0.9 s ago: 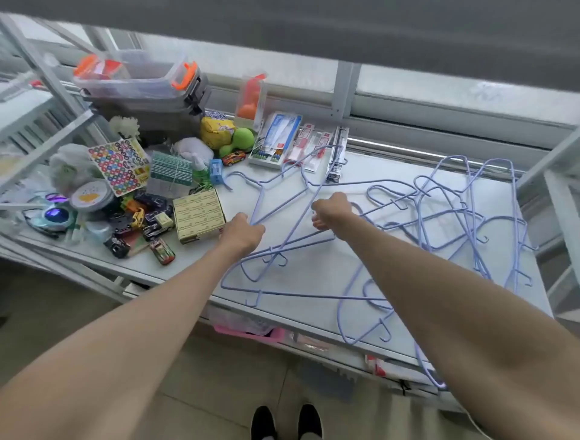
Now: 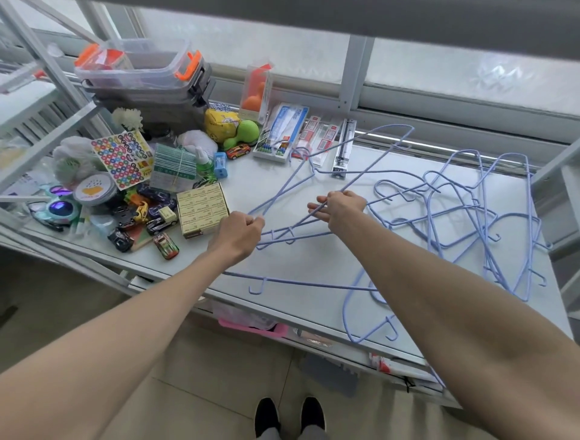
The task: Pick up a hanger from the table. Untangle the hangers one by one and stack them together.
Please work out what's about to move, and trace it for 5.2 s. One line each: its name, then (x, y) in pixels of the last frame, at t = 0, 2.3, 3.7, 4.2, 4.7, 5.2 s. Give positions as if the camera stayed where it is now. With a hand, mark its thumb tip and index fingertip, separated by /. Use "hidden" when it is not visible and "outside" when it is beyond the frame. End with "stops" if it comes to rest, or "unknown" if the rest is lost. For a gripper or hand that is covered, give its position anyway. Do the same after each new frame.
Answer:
light blue wire hanger: (322, 180) (279, 251) (313, 240) (318, 250) stops
light blue wire hanger: hidden (350, 230) (359, 199) (325, 243) hidden hidden
left hand: (258, 216)/(254, 239) (238, 218)/(254, 222) (269, 235)/(261, 203) (209, 211)/(252, 211) (227, 218)/(239, 217) (239, 204)/(231, 215)
right hand: (331, 200)/(335, 192) (356, 200)/(362, 202) (393, 189)/(400, 170) (355, 218)/(355, 212) (342, 229)/(346, 221) (347, 234)/(347, 219)

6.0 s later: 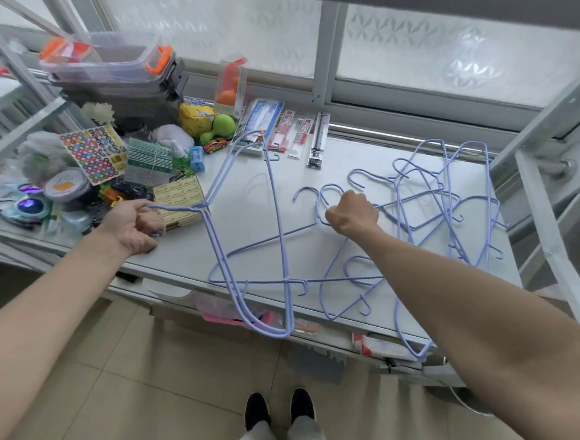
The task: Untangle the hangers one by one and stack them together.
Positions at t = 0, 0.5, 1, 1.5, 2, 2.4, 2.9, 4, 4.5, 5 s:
light blue wire hanger: (252, 231) (253, 231) (273, 234) (304, 243) (313, 239) (313, 243) (313, 243) (301, 242) (348, 247) (336, 243)
light blue wire hanger: (324, 252) (345, 246) (401, 234) (397, 220) (316, 231) (317, 239) hidden hidden hidden hidden
light blue wire hanger: (428, 259) (428, 259) (428, 259) (428, 259) (428, 259) (428, 259) (428, 259) (428, 259) (525, 278) (545, 264)
left hand: (153, 203)/(132, 213) (159, 204)/(137, 214) (184, 201)/(167, 209) (227, 208)/(210, 214) (230, 198)/(237, 206) (228, 204)/(223, 208) (227, 206)/(219, 207) (211, 206)/(197, 219) (268, 206)/(255, 216) (254, 209)/(242, 218)
right hand: (338, 212)/(341, 210) (340, 207)/(344, 198) (386, 189)/(380, 193) (367, 180)/(368, 190) (291, 205)/(289, 209) (282, 212)/(280, 220) (274, 218)/(267, 212) (447, 222)/(492, 226) (426, 229)/(490, 222) (438, 215)/(483, 219)

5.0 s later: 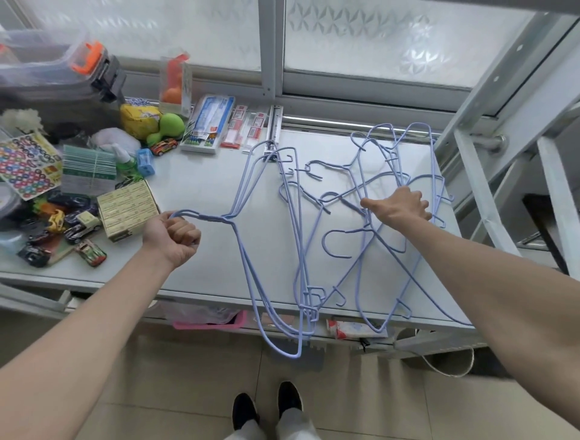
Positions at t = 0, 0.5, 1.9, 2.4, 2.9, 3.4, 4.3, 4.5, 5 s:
light blue wire hanger: (270, 239) (275, 237) (274, 241) (271, 241) (258, 235) (228, 239) (251, 229) (252, 234) (258, 241)
light blue wire hanger: (403, 231) (398, 210) (266, 237) hidden hidden hidden hidden hidden hidden
light blue wire hanger: (415, 169) (415, 169) (415, 169) (415, 169) (415, 169) (415, 169) (390, 168) stops
left hand: (180, 218)/(166, 230) (188, 222)/(176, 236) (188, 219)/(193, 219) (186, 218)/(174, 228) (166, 217)/(146, 234) (130, 226)/(112, 242) (161, 208)/(139, 228) (162, 213)/(143, 232) (166, 225)/(151, 240)
right hand: (362, 199)/(400, 197) (352, 177)/(388, 185) (238, 194)/(291, 191) (244, 187)/(289, 190) (329, 207)/(356, 200) (373, 211)/(384, 212) (406, 212)/(419, 215) (399, 207)/(419, 209) (425, 216)/(432, 213)

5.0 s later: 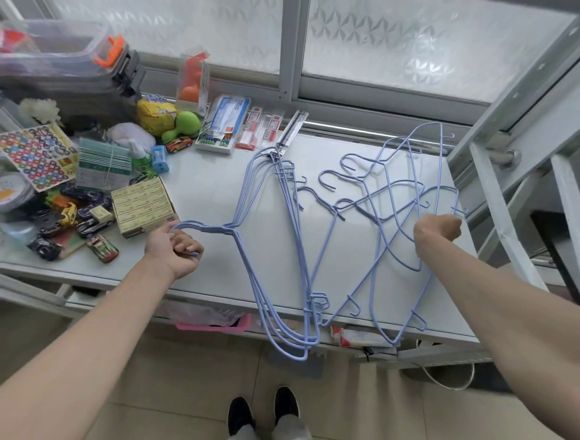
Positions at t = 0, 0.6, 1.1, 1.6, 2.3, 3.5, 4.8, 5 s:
light blue wire hanger: (414, 180) (313, 173) (274, 228) hidden hidden hidden hidden hidden
light blue wire hanger: (355, 239) (355, 239) (355, 239) (355, 239) (355, 239) (355, 239) (342, 199) (284, 214)
left hand: (182, 224)/(168, 238) (183, 223)/(178, 230) (178, 215)/(185, 219) (177, 221)/(166, 232) (179, 219)/(170, 231) (174, 217)/(166, 230) (162, 217)/(157, 230) (166, 218)/(168, 224)
right hand: (442, 228)/(447, 225) (350, 225)/(341, 227) (326, 262)/(321, 273) (373, 211)/(375, 220) (371, 215)/(421, 207) (363, 226)/(394, 221) (309, 194)/(359, 181) (251, 217)/(296, 188)

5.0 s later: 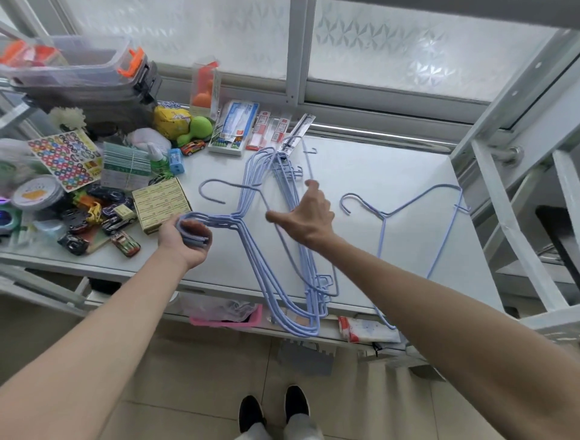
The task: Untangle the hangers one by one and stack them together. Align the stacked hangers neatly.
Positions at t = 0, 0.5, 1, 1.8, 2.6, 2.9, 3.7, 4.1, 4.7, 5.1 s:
light blue wire hanger: (276, 236) (277, 237) (276, 238) (279, 239) (278, 237) (277, 239) (306, 252) (303, 252) (297, 248) (297, 251)
light blue wire hanger: (295, 209) (279, 230) hidden hidden hidden hidden hidden hidden hidden hidden
light blue wire hanger: (414, 246) (414, 246) (415, 246) (298, 212) hidden hidden hidden hidden hidden hidden
left hand: (186, 214)/(188, 218) (183, 214)/(181, 221) (188, 223)/(187, 228) (185, 228)/(192, 228) (215, 217)/(196, 227) (209, 239)/(195, 233) (239, 242)/(241, 231) (227, 236)/(234, 231) (214, 234)/(226, 230) (217, 229)/(229, 224)
right hand: (265, 212)/(306, 184) (243, 228)/(291, 199) (379, 239)/(438, 239) (270, 214)/(316, 198) (284, 223)/(306, 211) (290, 234)/(305, 216) (329, 216)/(344, 225) (329, 199)/(322, 168) (325, 199)/(325, 180) (330, 195)/(329, 181)

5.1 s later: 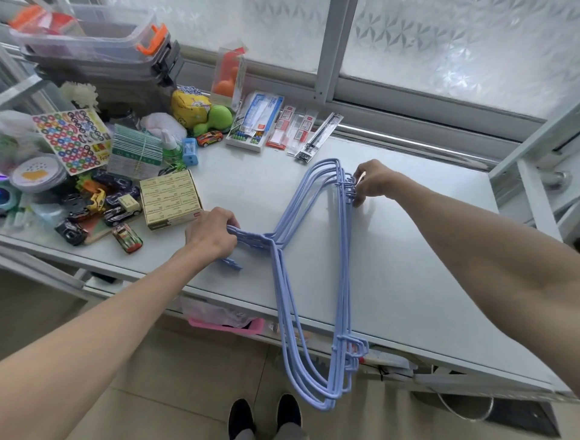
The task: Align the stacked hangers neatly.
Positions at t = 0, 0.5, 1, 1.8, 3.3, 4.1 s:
right hand: (355, 206)/(354, 190) (355, 190)/(356, 184) (355, 186)/(357, 181) (341, 200)/(337, 172) (349, 215)/(342, 175) (354, 205)/(360, 195)

